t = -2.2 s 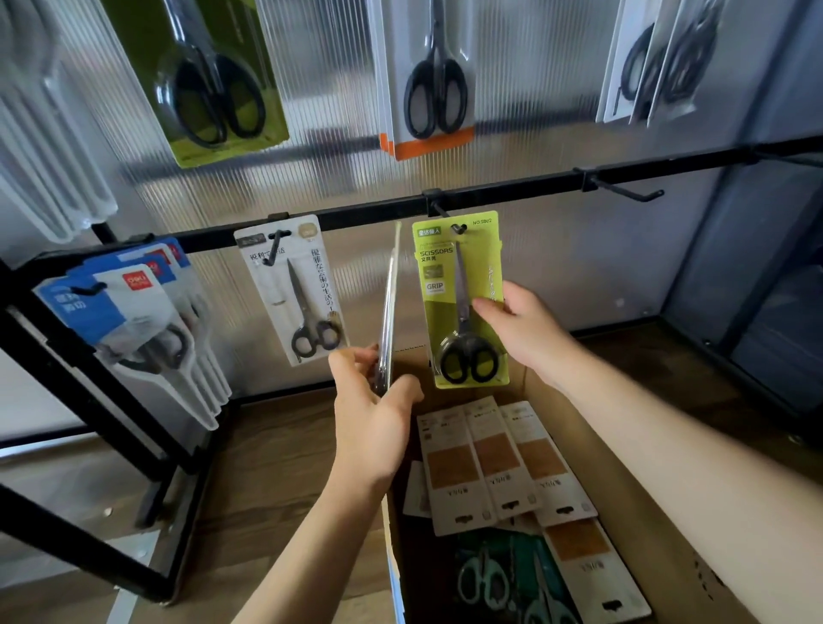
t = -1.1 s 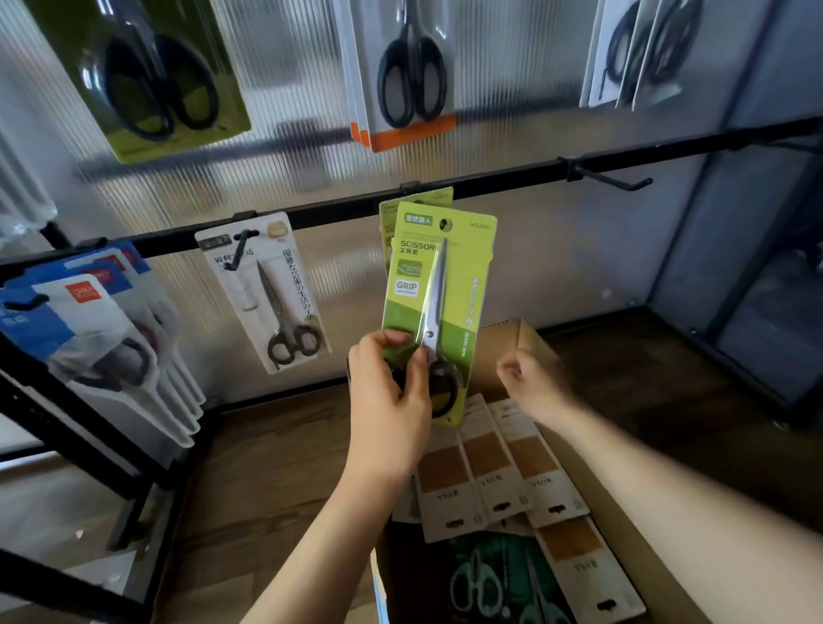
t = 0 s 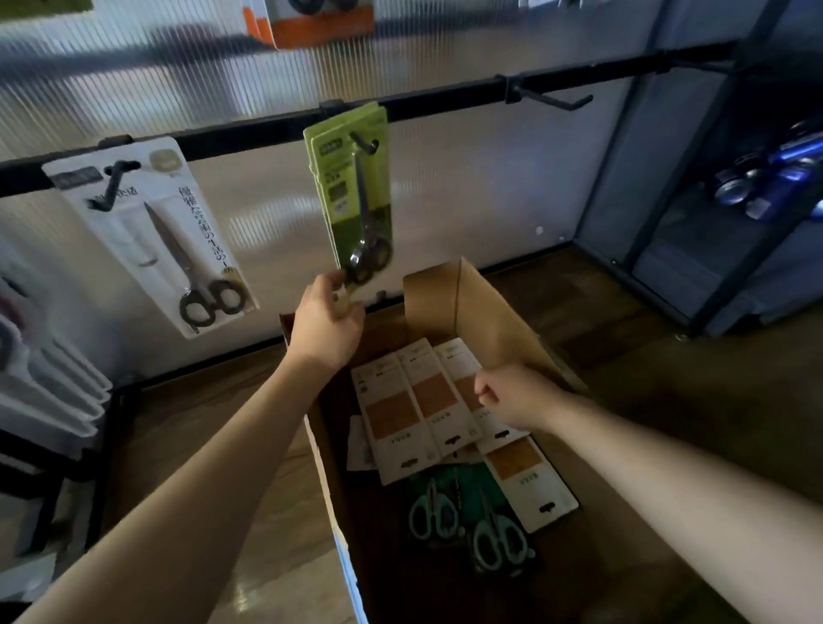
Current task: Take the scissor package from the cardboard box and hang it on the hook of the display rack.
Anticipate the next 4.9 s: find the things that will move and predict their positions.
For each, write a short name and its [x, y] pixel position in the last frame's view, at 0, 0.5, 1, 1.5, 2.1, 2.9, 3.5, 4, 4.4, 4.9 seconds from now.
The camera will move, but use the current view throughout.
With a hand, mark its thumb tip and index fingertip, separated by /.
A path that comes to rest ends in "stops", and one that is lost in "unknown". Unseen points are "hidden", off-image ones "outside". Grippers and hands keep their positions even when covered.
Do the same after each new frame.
white scissors package: [392, 418] [392, 418] [394, 389] [404, 386] [401, 344] [108, 290] outside outside [29, 358] [137, 335]
white scissors package: [437, 396] [437, 396] [432, 385] [439, 378] [463, 322] [282, 255] [96, 305] [132, 319] [143, 272] [86, 159]
left hand: [359, 297]/[344, 269] [431, 396]/[434, 388] [430, 478]/[417, 411] [410, 421]/[409, 411] [366, 292]/[368, 287] [16, 153]/outside outside outside outside [11, 205]/[38, 218]
right hand: [480, 393]/[480, 406] [516, 440]/[494, 428] [469, 425]/[448, 408] [478, 421]/[457, 403] [460, 261]/[464, 268] [213, 128]/[224, 138] [64, 177]/[71, 173] [106, 176]/[95, 187] [118, 153]/[119, 156] [240, 226]/[244, 225]

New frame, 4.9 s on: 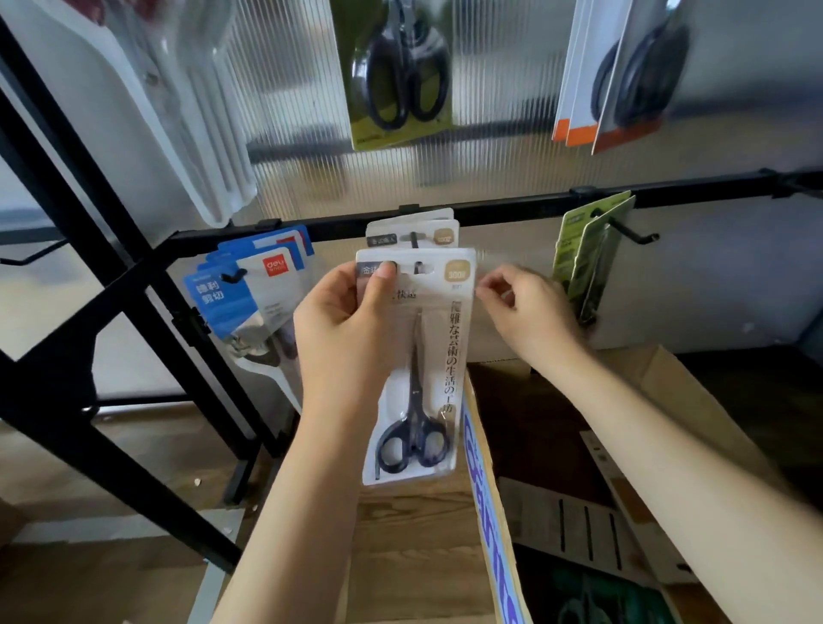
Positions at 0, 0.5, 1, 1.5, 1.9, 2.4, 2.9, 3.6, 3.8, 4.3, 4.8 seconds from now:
white scissors package: [415, 367] [419, 345] [418, 352] [415, 322] [409, 314] stops
white scissors package: [633, 504] [633, 504] [633, 504] [633, 504] [633, 504] [633, 504] [651, 492] [651, 491] [652, 485] [700, 520] [690, 482]
white and orange scissors package: [572, 528] [572, 528] [572, 528] [572, 528] [572, 528] [572, 528] [581, 525] [565, 505] [569, 503] [625, 454] [623, 389]
left hand: [384, 260]/[401, 272] [393, 246]/[403, 258] [387, 244]/[399, 263] [379, 234]/[385, 253] [426, 336]/[408, 339] [593, 479]/[583, 457] [624, 577]/[608, 502] [565, 518]/[568, 489] [562, 500]/[563, 489] [587, 445]/[579, 439] [597, 394]/[588, 401]
right hand: [481, 285]/[480, 284] [489, 317]/[486, 319] [498, 328]/[495, 326] [501, 336]/[497, 333] [504, 372]/[501, 366] [609, 478]/[606, 480] [666, 554]/[666, 554] [643, 550]/[668, 532] [659, 543]/[671, 541] [706, 517]/[706, 526] [686, 408]/[689, 407]

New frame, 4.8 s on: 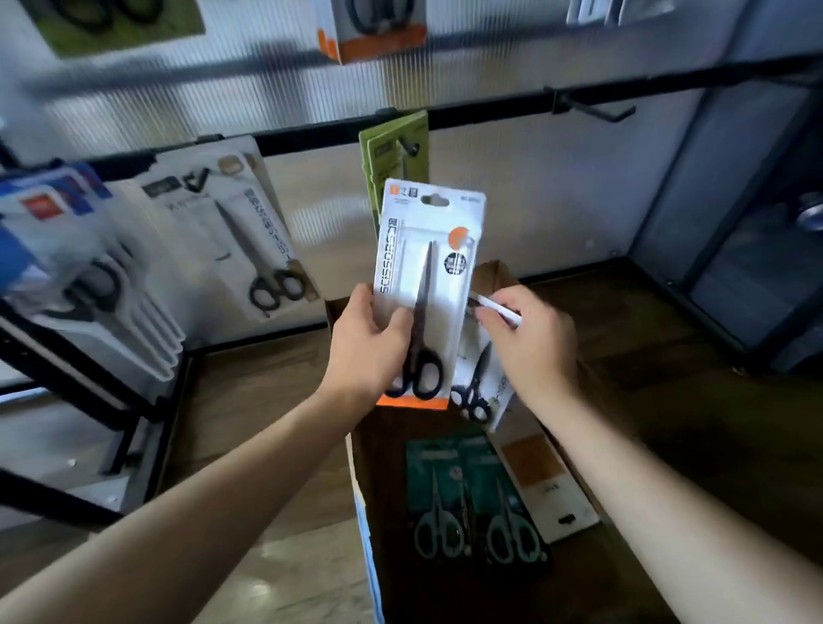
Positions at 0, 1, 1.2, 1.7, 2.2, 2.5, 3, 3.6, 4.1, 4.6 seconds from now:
white scissors package: [484, 367] [598, 228] [603, 218] [609, 210] [593, 222] [586, 204] [554, 199] [524, 195] stops
white and orange scissors package: [424, 296] [528, 188] [530, 189] [525, 176] [522, 174] [527, 190] [557, 205] [585, 231] [554, 203] [567, 193]
left hand: [400, 304]/[391, 310] [521, 158]/[519, 171] [531, 146]/[524, 185] [529, 145]/[529, 163] [532, 122]/[516, 157] [534, 141]/[528, 164] [557, 153]/[555, 178] [589, 174]/[584, 198] [555, 159]/[541, 184] [513, 239]/[482, 250]
right hand: [483, 307]/[486, 306] [637, 119]/[617, 129] [638, 119]/[614, 115] [638, 96]/[639, 94] [641, 82]/[633, 88] [607, 104]/[600, 100] [621, 114]/[622, 98] [617, 217]/[617, 201] [613, 286]/[610, 275] [552, 261]/[552, 252]

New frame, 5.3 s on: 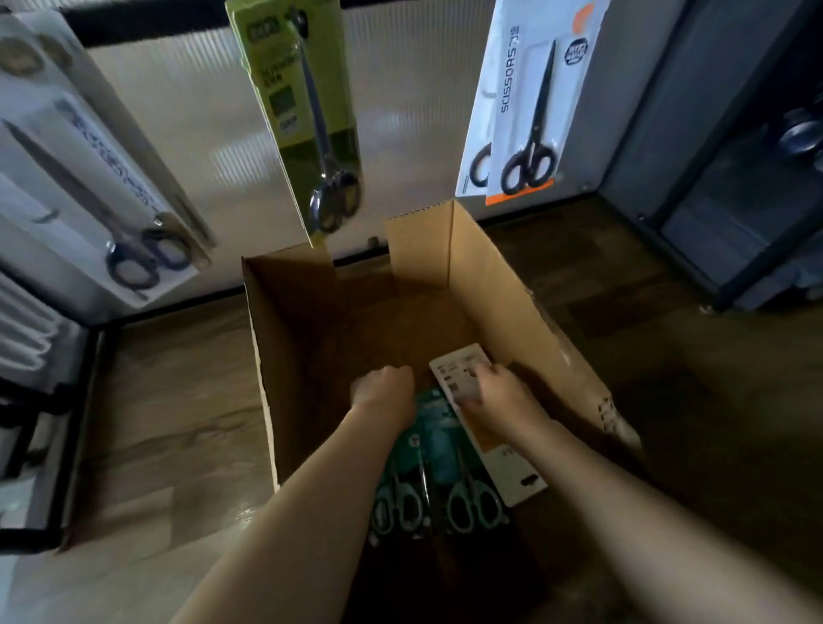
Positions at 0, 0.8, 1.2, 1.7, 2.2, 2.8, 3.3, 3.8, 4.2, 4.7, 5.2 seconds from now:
white scissors package: [486, 422] [478, 375] [481, 363] [479, 350] [484, 287] [603, 128] [542, 195] [543, 157] [573, 113] [326, 37] outside
teal scissors package: [399, 482] [403, 484] [397, 477] [400, 477] [409, 299] [430, 80] [460, 74] [369, 60] [360, 49] outside outside
left hand: [410, 396]/[404, 383] [393, 438]/[381, 389] [370, 450]/[342, 412] [393, 469]/[362, 449] [405, 275]/[394, 264] [419, 68]/[421, 56] [462, 83]/[473, 17] [374, 56]/[377, 45] [361, 58]/[371, 48] outside outside
right hand: [456, 387]/[466, 362] [467, 400]/[483, 375] [494, 404]/[498, 369] [498, 389]/[496, 361] [496, 290]/[493, 298] [606, 131]/[606, 118] [523, 163]/[521, 151] [544, 175]/[663, 109] [578, 154]/[595, 146] [408, 1]/outside outside/[70, 10]

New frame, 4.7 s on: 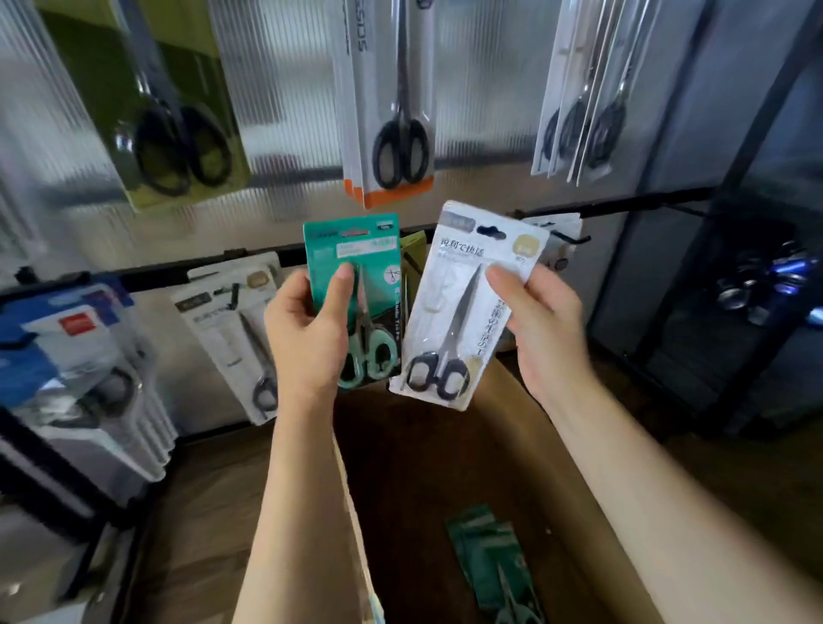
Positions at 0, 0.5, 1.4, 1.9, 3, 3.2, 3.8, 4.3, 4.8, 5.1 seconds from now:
white scissors package: [468, 306] [353, 344] [284, 384] [303, 347] hidden hidden hidden hidden hidden [260, 357]
teal scissors package: [359, 302] [247, 328] [142, 380] [197, 382] [683, 282] [714, 263] [697, 276] [645, 255] stops
left hand: [345, 263]/[352, 271] [250, 284]/[265, 270] [120, 351]/[123, 339] [166, 357]/[181, 346] [706, 244]/[712, 243] [730, 221]/[723, 222] [714, 222]/[705, 223] [653, 220]/[646, 228] [659, 284]/[650, 285] [580, 344]/[565, 342]
right hand: [490, 276]/[484, 259] [331, 281]/[335, 281] [247, 326]/[248, 323] [282, 319]/[295, 313] [659, 355]/[652, 349] [689, 347]/[678, 345] [681, 360]/[672, 356] [670, 361]/[661, 356] [665, 344]/[655, 340] [612, 338]/[609, 350]

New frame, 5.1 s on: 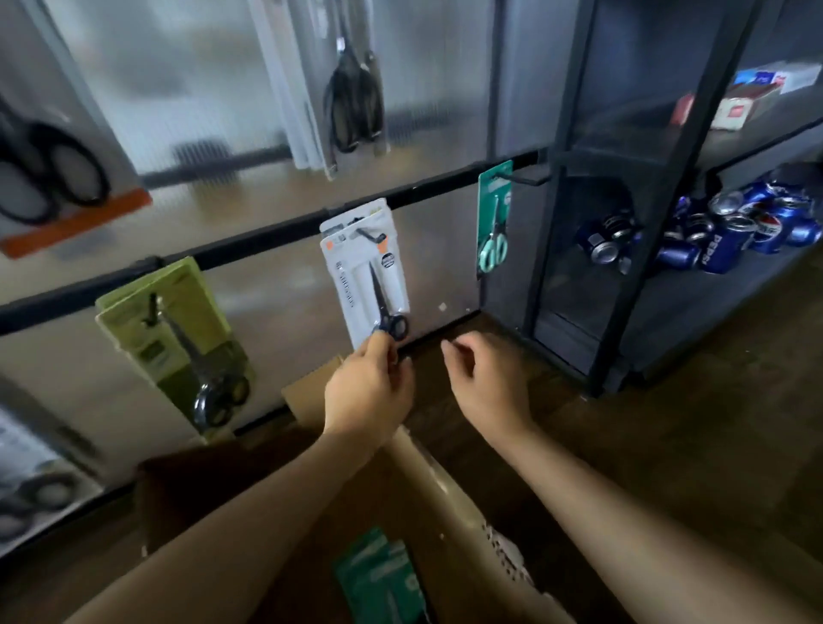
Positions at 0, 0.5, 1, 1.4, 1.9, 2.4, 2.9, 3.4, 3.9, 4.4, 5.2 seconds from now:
teal scissors package: [390, 592] [390, 592] outside [375, 604] [286, 492] [361, 391] [580, 230] [593, 203] [556, 198] [554, 154] [554, 154]
teal scissors package: [360, 560] [360, 560] [366, 553] [346, 549] [271, 474] [325, 371] [463, 268] [518, 247] [518, 253] [544, 238] [554, 226]
left hand: [410, 352]/[392, 355] [325, 531]/[320, 510] [357, 572]/[335, 542] [329, 547]/[323, 530] [278, 423]/[285, 415] [325, 315]/[322, 299] [441, 223]/[447, 216] [492, 205]/[483, 182] [493, 213]/[500, 212] [529, 195]/[536, 194] [535, 176]/[537, 181]
right hand: [446, 338]/[450, 349] [363, 513]/[360, 487] [374, 600]/[407, 522] [361, 549]/[375, 521] [339, 436]/[340, 433] [411, 330]/[405, 324] [561, 187]/[560, 187] [561, 171]/[552, 177] [525, 182]/[518, 178] [546, 199]/[541, 198] [567, 243]/[561, 245]

